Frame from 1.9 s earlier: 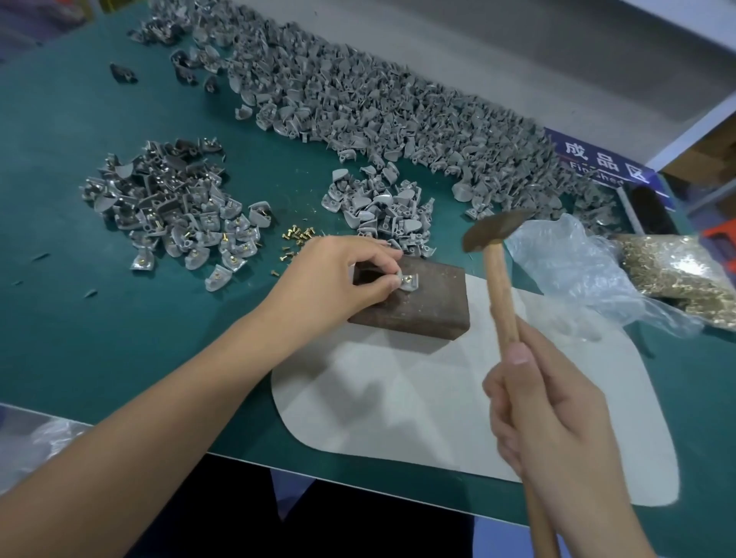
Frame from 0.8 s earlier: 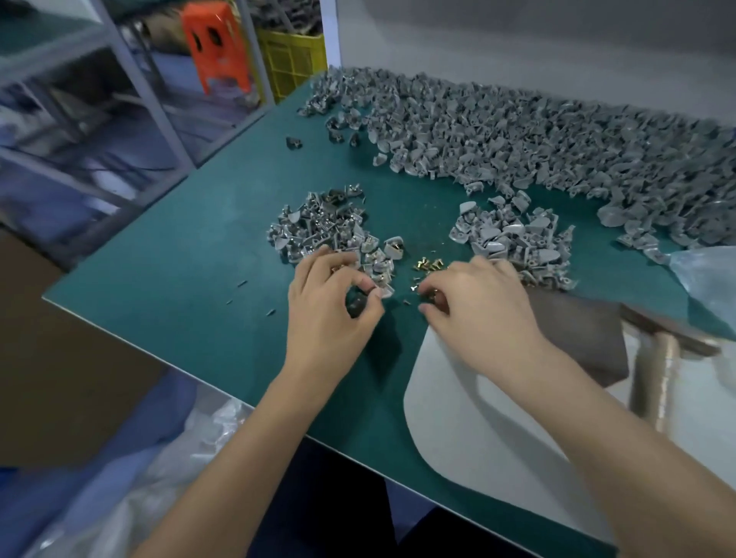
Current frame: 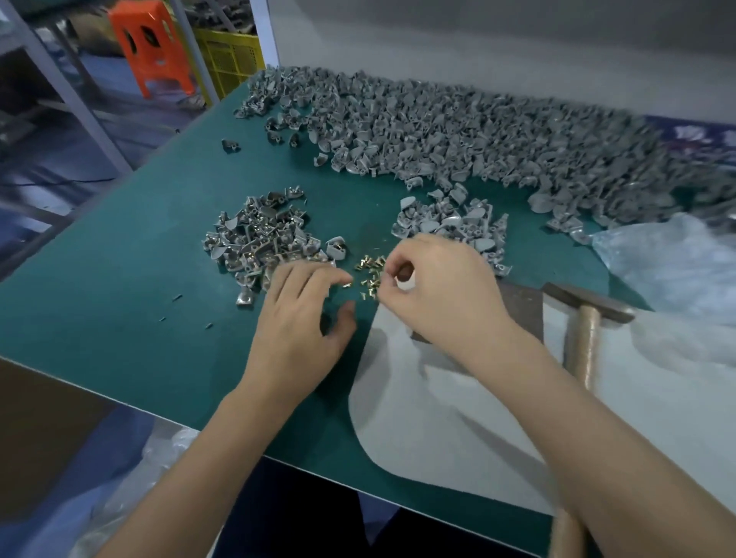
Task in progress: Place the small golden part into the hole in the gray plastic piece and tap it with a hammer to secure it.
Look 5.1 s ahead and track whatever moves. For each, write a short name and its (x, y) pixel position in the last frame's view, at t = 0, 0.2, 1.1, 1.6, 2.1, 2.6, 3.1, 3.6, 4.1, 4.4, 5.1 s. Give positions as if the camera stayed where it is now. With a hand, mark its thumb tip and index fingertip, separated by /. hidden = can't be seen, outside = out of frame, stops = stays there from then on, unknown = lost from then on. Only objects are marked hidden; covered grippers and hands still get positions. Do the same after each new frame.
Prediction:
gray plastic piece: hidden hidden hidden hidden (479, 232) (462, 232) (482, 249) (480, 257) stops
small golden pin: (381, 283) (497, 256) (505, 267) (503, 266) (505, 265) (498, 253) (499, 246) (489, 255) (486, 258) stops
left hand: (345, 305)/(344, 283) (401, 292)/(411, 270) (400, 264)/(475, 242) (440, 252)/(487, 262) (479, 240)/(483, 230) (462, 235)/(476, 216) (471, 255)/(475, 242) (468, 260)/(477, 247) (469, 262)/(474, 251) (471, 259)/(475, 250) (476, 260)/(482, 250)
right hand: (387, 276)/(388, 280) (502, 252)/(500, 254) (510, 266)/(509, 270) (508, 265)/(509, 270) (508, 264)/(509, 269) (504, 262)/(504, 254) (508, 252)/(503, 243) (499, 265)/(491, 249) (499, 263)/(498, 263) (498, 263)/(497, 263) (495, 264)/(490, 264)

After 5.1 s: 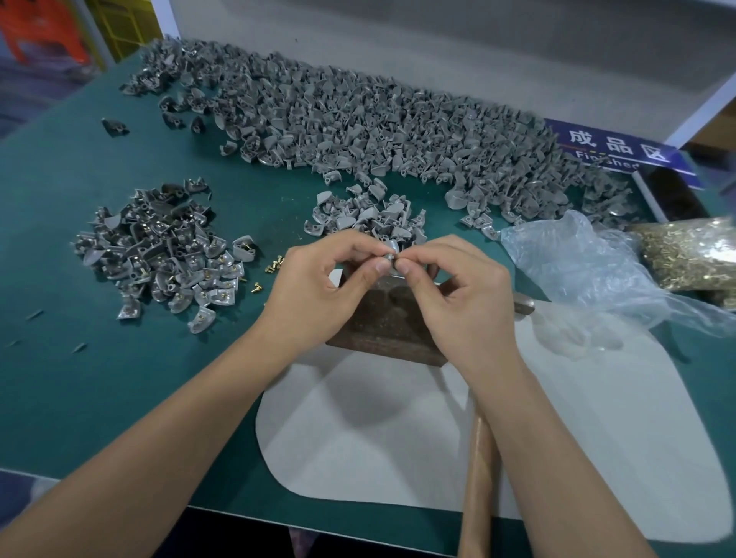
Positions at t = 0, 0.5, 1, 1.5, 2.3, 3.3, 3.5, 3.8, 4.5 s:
hammer with wooden handle: (481, 421) (481, 421) (481, 421) (481, 421) (481, 421) (467, 382) (463, 382) (457, 385) (470, 374)
gray plastic piece: (391, 258) (388, 258) (390, 255) (392, 254) (406, 281) (402, 296) stops
small golden pin: (394, 259) (393, 259) (394, 255) (396, 255) (407, 280) (402, 294) stops
left hand: (385, 259)/(390, 249) (382, 257)/(392, 249) (386, 258)/(391, 246) (387, 260)/(391, 246) (396, 280)/(398, 275) (395, 292)/(392, 290) (396, 291)/(391, 290) (397, 292)/(393, 293) (395, 287)/(388, 287)
right hand: (405, 263)/(400, 263) (401, 264)/(396, 259) (405, 259)/(400, 252) (406, 261)/(402, 255) (468, 259)/(464, 252) (455, 348)/(426, 368) (454, 346)/(435, 383) (448, 345)/(420, 365) (461, 339)/(427, 342)

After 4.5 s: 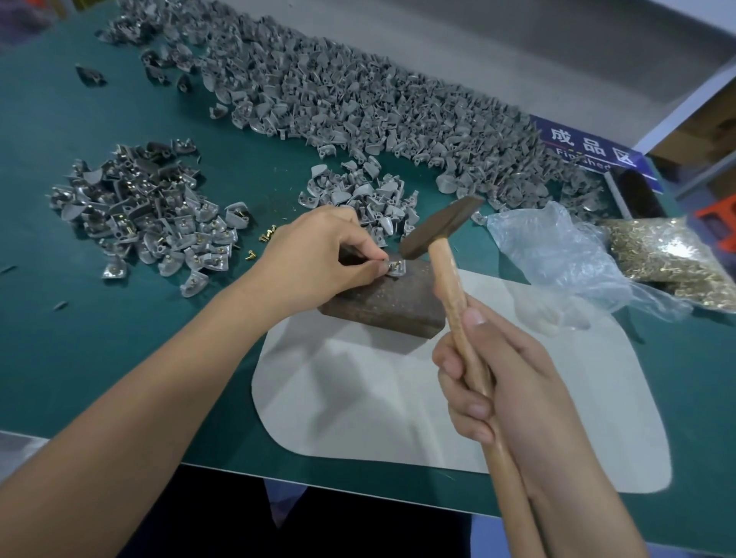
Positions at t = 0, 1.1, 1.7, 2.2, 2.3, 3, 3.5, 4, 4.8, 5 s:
right hand: (460, 306)/(429, 307) (457, 328)/(435, 280) (458, 331)/(427, 282) (456, 338)/(431, 289) (471, 334)/(445, 281) (471, 329)/(442, 287) (462, 332)/(436, 287) (472, 330)/(444, 281) (459, 334)/(437, 282) (465, 334)/(440, 279)

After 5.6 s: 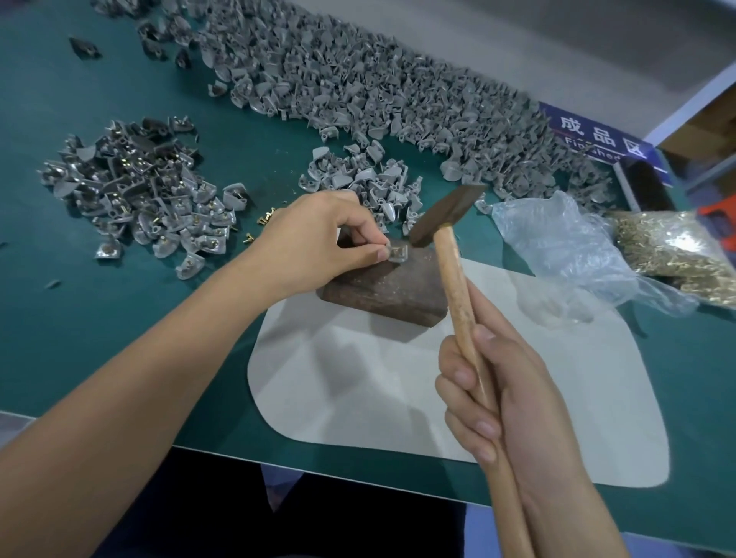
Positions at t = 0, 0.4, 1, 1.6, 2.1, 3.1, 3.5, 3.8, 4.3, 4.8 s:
hammer with wooden handle: (465, 328) (462, 335) (474, 322) (463, 337) (466, 328) (491, 313) (474, 328) (476, 323) (488, 318) (469, 326)
right hand: (464, 330)/(435, 271) (465, 333)/(437, 274) (471, 327)/(441, 266) (462, 334)/(420, 290) (464, 335)/(414, 327) (491, 319)/(435, 310) (474, 333)/(426, 321) (473, 331)/(424, 323) (483, 319)/(440, 321) (468, 329)/(430, 337)

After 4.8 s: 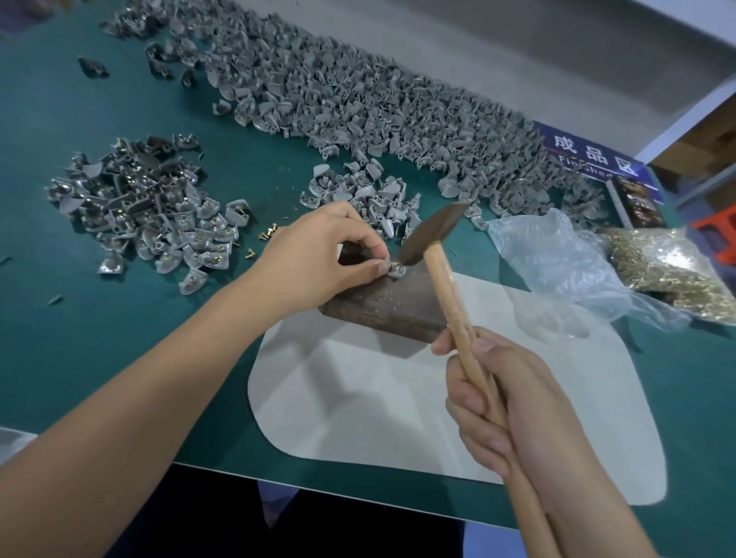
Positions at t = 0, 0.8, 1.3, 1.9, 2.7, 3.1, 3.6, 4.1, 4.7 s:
hammer with wooden handle: (467, 344) (515, 365) (469, 412) stops
gray plastic piece: (396, 270) (396, 269) (400, 264) (217, 256) hidden hidden hidden hidden hidden
small golden pin: (396, 268) (397, 266) (401, 262) (219, 254) hidden hidden hidden hidden hidden
small golden pin: hidden hidden hidden (244, 255) (254, 252) (268, 229) (390, 194) (412, 213) (407, 217)
left hand: (389, 260)/(387, 257) (388, 263)/(388, 256) (389, 261)/(390, 255) (208, 252)/(202, 256) (250, 261)/(244, 253) (255, 232)/(249, 237) (383, 188)/(383, 201) (345, 236)/(346, 204) (342, 218)/(348, 211)
right hand: (466, 346)/(428, 353) (502, 336)/(492, 358) (426, 281)/(424, 260) (326, 249)/(318, 252) (330, 248)/(318, 254) (345, 237)/(329, 236) (396, 206)/(393, 189) (420, 214)/(411, 214) (411, 219)/(404, 211)

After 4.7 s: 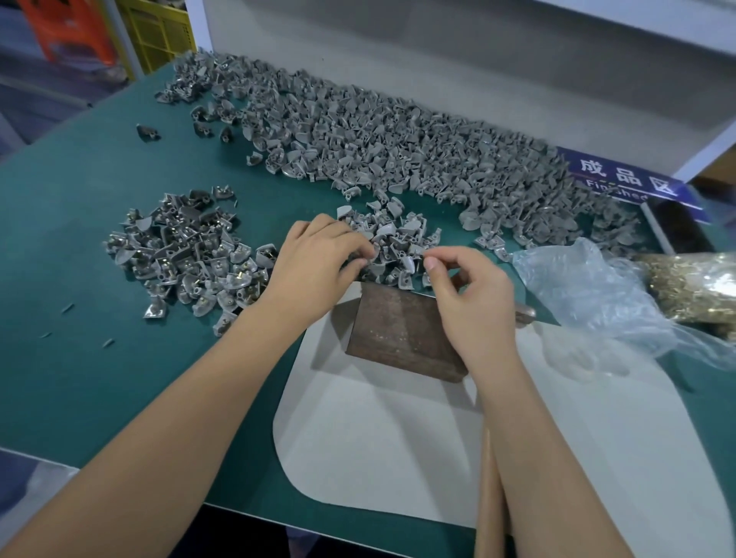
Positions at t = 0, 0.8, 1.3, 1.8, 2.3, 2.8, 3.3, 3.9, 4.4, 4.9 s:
small golden pin: (425, 257) (415, 244) (416, 247) (408, 255) (405, 257) (408, 258) (410, 260) (405, 259) (405, 262) (407, 267)
gray plastic piece: (370, 258) (396, 243) (405, 252) (401, 257) (398, 255) (402, 260) (404, 262) (401, 261) (399, 263) (401, 268)
left hand: (364, 257)/(370, 250) (392, 252)/(402, 232) (394, 252)/(408, 236) (398, 260)/(400, 254) (395, 258)/(395, 251) (401, 261)/(400, 253) (402, 264)/(403, 253) (399, 260)/(400, 252) (395, 264)/(401, 250) (399, 273)/(401, 262)
right hand: (430, 258)/(423, 251) (425, 250)/(423, 238) (424, 250)/(422, 249) (416, 260)/(413, 257) (417, 261)/(409, 254) (415, 261)/(409, 254) (415, 260)/(414, 255) (412, 266)/(406, 259) (411, 268)/(409, 260) (408, 275)/(408, 262)

